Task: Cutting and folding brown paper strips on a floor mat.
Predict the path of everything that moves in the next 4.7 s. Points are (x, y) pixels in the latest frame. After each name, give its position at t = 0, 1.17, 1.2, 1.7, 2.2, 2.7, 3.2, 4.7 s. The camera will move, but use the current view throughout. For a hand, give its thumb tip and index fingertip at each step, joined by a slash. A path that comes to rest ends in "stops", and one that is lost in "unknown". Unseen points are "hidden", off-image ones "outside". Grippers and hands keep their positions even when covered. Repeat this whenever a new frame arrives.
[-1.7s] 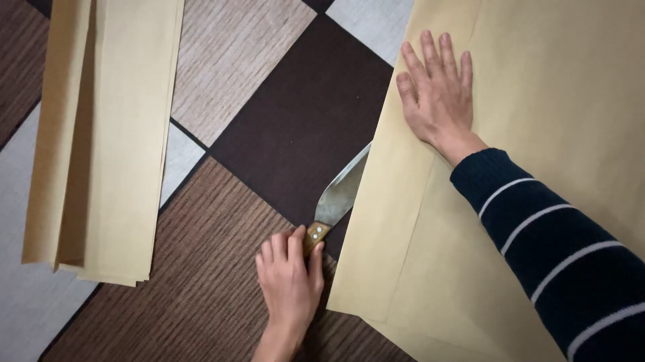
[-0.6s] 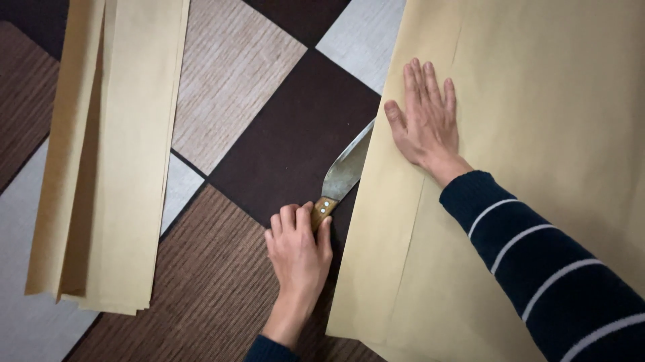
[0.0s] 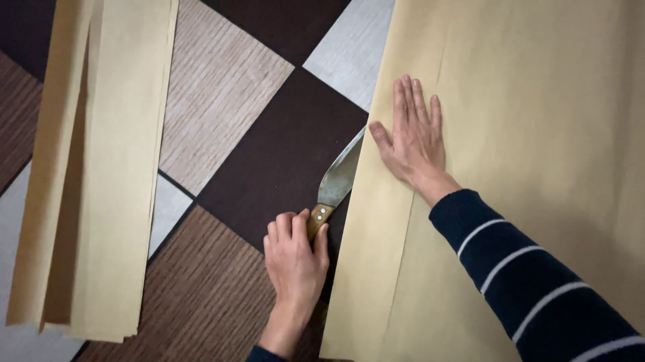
wooden-handled knife: (335, 186) (349, 128) (349, 127) (353, 125) (359, 104) (367, 78) (374, 51) outside
left hand: (323, 227)/(306, 212) (336, 171)/(321, 158) (336, 170)/(321, 156) (343, 168)/(328, 156) (348, 149)/(332, 136) (355, 123)/(339, 110) (362, 98)/(346, 84) (383, 22)/(364, 9)

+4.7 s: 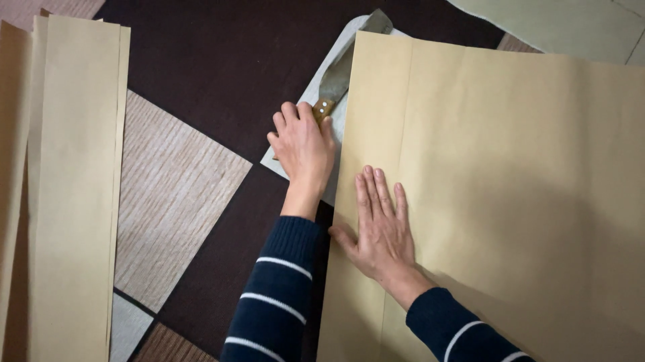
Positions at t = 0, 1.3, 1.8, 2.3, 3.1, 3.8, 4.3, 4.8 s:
wooden-handled knife: (333, 88) (278, 314) stops
brown paper strip: (353, 201) (355, 293) (349, 301) outside outside (76, 297) outside outside
large brown paper sheet: (499, 216) (499, 216) (499, 216) (499, 216) (499, 216) (499, 216) (499, 216) (486, 253)
left hand: (330, 123)/(310, 116) outside outside outside outside outside outside outside
right hand: (331, 229)/(360, 175) (358, 262)/(352, 237) (375, 304)/(380, 261) (350, 269)/(346, 262) outside/(158, 309) outside/(216, 337) (382, 346)/(371, 317) outside/(367, 332)

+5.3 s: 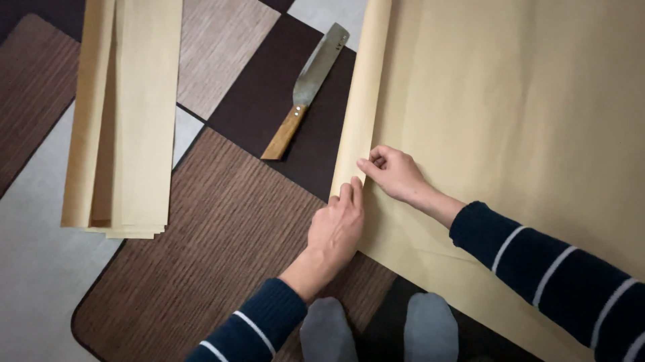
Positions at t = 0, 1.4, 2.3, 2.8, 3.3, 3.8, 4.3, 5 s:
large brown paper sheet: (504, 126) (491, 153) (495, 157) (494, 159) (492, 149) (487, 145) (488, 149) (487, 156)
left hand: (348, 207)/(352, 178) (339, 221)/(350, 186) (339, 220)/(351, 186) (337, 221)/(347, 188) (336, 224)/(345, 190) (336, 225)/(345, 192) (334, 230)/(343, 197) (322, 245)/(334, 212)
right hand: (360, 167)/(368, 168) (385, 178)/(397, 181) (388, 181)/(397, 183) (386, 180)/(396, 183) (372, 182)/(379, 172) (347, 200)/(338, 178) (337, 206)/(334, 179) (336, 212)/(328, 186)

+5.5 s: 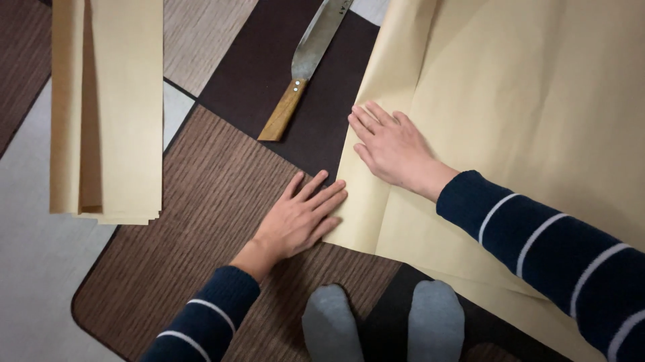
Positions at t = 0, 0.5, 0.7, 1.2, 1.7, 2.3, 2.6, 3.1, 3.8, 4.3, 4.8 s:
large brown paper sheet: (509, 131) (509, 134) (509, 132) (508, 124) (510, 120) (514, 112) (512, 94) (522, 83) (520, 67) (526, 52) (517, 34)
left hand: (337, 222)/(345, 190) (317, 218)/(347, 191) (319, 254)/(339, 229) (343, 189)/(352, 163) (346, 193)/(353, 158) (346, 195)/(355, 159) (347, 189)/(356, 154) (361, 148)/(363, 130) (368, 120)/(372, 83) (367, 118)/(372, 82) (372, 111)/(373, 74)
right hand: (356, 147)/(352, 119) (356, 150)/(355, 116) (357, 149)/(355, 116) (354, 159)/(352, 130) (363, 113)/(357, 87) (365, 116)/(360, 87) (370, 81)/(367, 48) (369, 64)/(367, 31) (372, 48)/(371, 16) (375, 8)/outside (368, 8)/outside

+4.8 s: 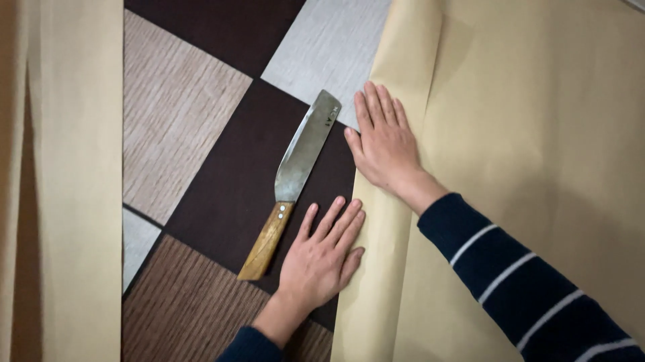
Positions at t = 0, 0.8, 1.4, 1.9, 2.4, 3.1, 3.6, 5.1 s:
large brown paper sheet: (509, 181) (503, 135) (503, 125) (504, 104) (497, 87) (472, 162) (521, 250) (503, 331)
left hand: (363, 251)/(361, 209) (361, 246)/(358, 207) (365, 247)/(363, 206) (365, 250)/(363, 210) (363, 248)/(363, 208) (359, 249)/(359, 207) (347, 249)/(349, 211) (313, 328)/(316, 298)
right hand: (349, 130)/(363, 93) (354, 77)/(368, 43) (353, 76)/(368, 39) (364, 36)/(381, 0) (359, 29)/outside (354, 100)/(373, 63) (355, 241)/(354, 203) (349, 270)/(353, 223)

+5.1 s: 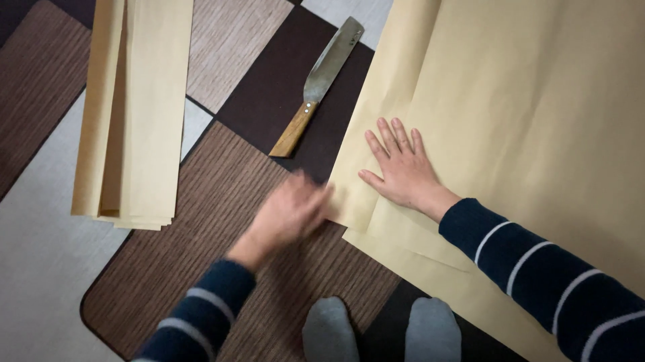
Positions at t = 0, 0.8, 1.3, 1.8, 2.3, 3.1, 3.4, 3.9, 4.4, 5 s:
wooden-handled knife: (316, 89) (299, 179) (315, 278) (318, 286) (312, 264) (313, 262) (304, 273) stops
large brown paper sheet: (509, 136) (509, 136) (509, 136) (509, 136) (509, 136) (509, 136) (509, 136) (509, 136) (509, 136) (453, 165)
left hand: (325, 211)/(329, 186) (296, 210)/(281, 187) (300, 307)/(292, 287) (306, 319)/(296, 299) (313, 294)/(298, 280) (313, 292)/(298, 276) (304, 306)/(289, 289) stops
right hand: (361, 172)/(369, 134) (365, 174)/(365, 140) (363, 176)/(369, 138) (363, 177)/(369, 141) (365, 179)/(371, 142) (367, 181)/(372, 144) (366, 182)/(372, 145) (366, 184)/(371, 147) (365, 185)/(370, 148) (364, 195)/(369, 156)

